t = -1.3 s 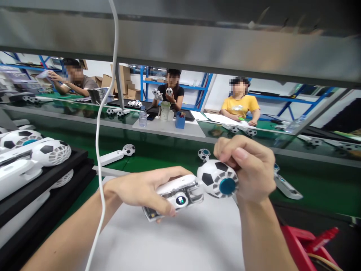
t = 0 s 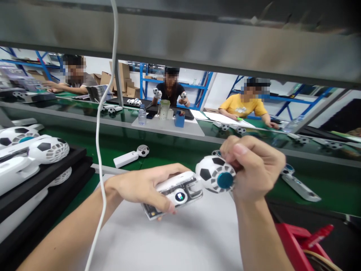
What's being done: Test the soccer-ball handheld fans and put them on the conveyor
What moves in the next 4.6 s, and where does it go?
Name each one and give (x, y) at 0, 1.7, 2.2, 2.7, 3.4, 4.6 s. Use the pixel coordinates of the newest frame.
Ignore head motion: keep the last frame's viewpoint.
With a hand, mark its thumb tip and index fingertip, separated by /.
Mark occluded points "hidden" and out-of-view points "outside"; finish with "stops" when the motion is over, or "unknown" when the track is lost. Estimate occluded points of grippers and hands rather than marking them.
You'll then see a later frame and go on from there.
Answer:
soccer-ball handheld fan: (191, 187) (184, 156) (271, 164) (224, 166) (200, 167) hidden
soccer-ball handheld fan: (131, 157) (131, 157) (162, 158) (162, 156) (183, 156) (188, 161)
left hand: (177, 217)/(193, 183) (185, 169)/(183, 150) (163, 162)/(162, 154) (160, 161)/(160, 157) (183, 174)/(181, 152) (197, 192)/(190, 150)
right hand: (231, 143)/(231, 162) (174, 148)/(170, 148) (262, 139)/(252, 146) unknown

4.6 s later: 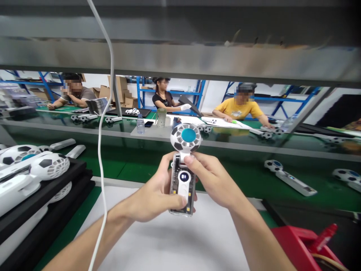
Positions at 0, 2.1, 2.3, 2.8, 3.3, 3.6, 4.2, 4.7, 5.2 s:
soccer-ball handheld fan: (184, 169) (115, 159) (138, 166) (134, 169) (129, 168) (131, 169) (172, 167) (180, 165) (191, 170)
soccer-ball handheld fan: hidden hidden (93, 164) (93, 164) (93, 164) (93, 164) (116, 160) (123, 159) (142, 164)
left hand: (194, 198)/(186, 157) (145, 150)/(134, 148) (159, 152)/(151, 157) (160, 156)/(153, 162) (156, 152)/(149, 157) (157, 151)/(151, 156) (138, 161)/(134, 157) (130, 165)/(125, 160) (140, 149)/(140, 149)
right hand: (182, 155)/(183, 172) (148, 193)/(146, 173) (142, 192)/(139, 176) (145, 198)/(140, 184) (141, 197)/(137, 174) (140, 192)/(140, 173) (175, 162)/(173, 167) (181, 160)/(180, 164) (190, 164)/(193, 159)

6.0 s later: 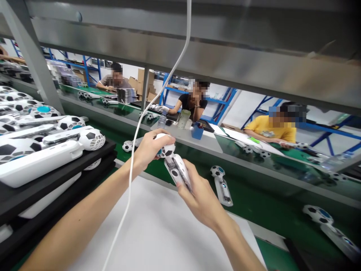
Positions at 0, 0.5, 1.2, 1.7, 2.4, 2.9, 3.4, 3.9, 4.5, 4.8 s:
soccer-ball handheld fan: (174, 162) (179, 169) (185, 167) (192, 170) (198, 168) (205, 168) hidden hidden (201, 172) (204, 172)
soccer-ball handheld fan: (133, 145) (133, 145) (146, 149) (157, 153) (160, 158) (162, 184) (168, 182) (165, 185) stops
left hand: (175, 139)/(173, 141) (164, 132)/(165, 134) (145, 156)/(143, 148) (164, 149)/(160, 143) (170, 154)/(165, 148) (175, 170)/(174, 165) (177, 177)/(174, 169) (174, 192)/(172, 171) (176, 186)/(172, 169) (176, 183)/(173, 168)
right hand: (179, 183)/(176, 162) (176, 184)/(176, 165) (181, 186)/(181, 165) (186, 191)/(184, 162) (192, 184)/(192, 157) (194, 187)/(199, 156) unknown

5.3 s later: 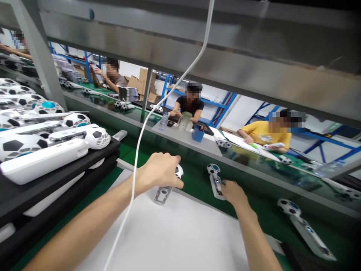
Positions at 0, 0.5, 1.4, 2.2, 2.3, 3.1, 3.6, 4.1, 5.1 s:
soccer-ball handheld fan: (216, 181) (353, 237) stops
soccer-ball handheld fan: (168, 184) (177, 169) (184, 167) (201, 169) (200, 171) (191, 174) (187, 176) (187, 176) (206, 214)
left hand: (180, 183)/(176, 170) (189, 152)/(178, 151) (200, 155)/(185, 135) (219, 173)/(205, 152) (218, 171)/(208, 165) (210, 169)/(203, 164) (209, 162)/(195, 141) (208, 161)/(190, 132) (227, 176)/(230, 170)
right hand: (217, 182)/(218, 180) (181, 188)/(177, 167) (184, 186)/(182, 164) (197, 189)/(196, 162) (196, 190)/(195, 163) (187, 193)/(186, 168) (180, 203)/(179, 172) (182, 195)/(181, 172) (191, 194)/(191, 191)

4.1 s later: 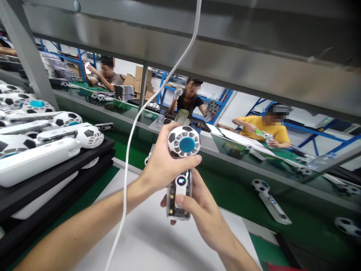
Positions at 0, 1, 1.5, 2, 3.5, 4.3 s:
soccer-ball handheld fan: (181, 172) (200, 208) (228, 190) (241, 181) (251, 195) (251, 195)
soccer-ball handheld fan: (150, 156) (150, 156) (171, 164) (169, 154) (177, 170) (177, 174)
left hand: (201, 156)/(183, 128) (219, 170)/(222, 164) (172, 181)/(177, 166) (173, 158)/(173, 150) (178, 134)/(170, 147) (181, 141)/(179, 149)
right hand: (175, 191)/(175, 168) (185, 189)/(185, 187) unknown

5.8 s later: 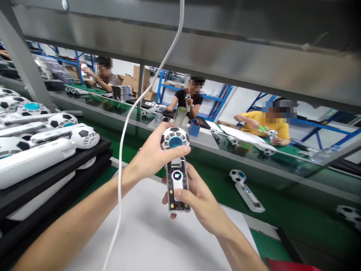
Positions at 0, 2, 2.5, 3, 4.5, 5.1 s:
soccer-ball handheld fan: (177, 169) hidden (211, 173) (215, 174) stops
soccer-ball handheld fan: hidden (171, 158) (178, 161) (182, 162) (179, 171) (180, 164)
left hand: (192, 148)/(181, 132) (167, 173)/(173, 158) (172, 183)/(181, 165) (176, 187)/(186, 173) (194, 164)/(185, 137) (189, 149)/(180, 120)

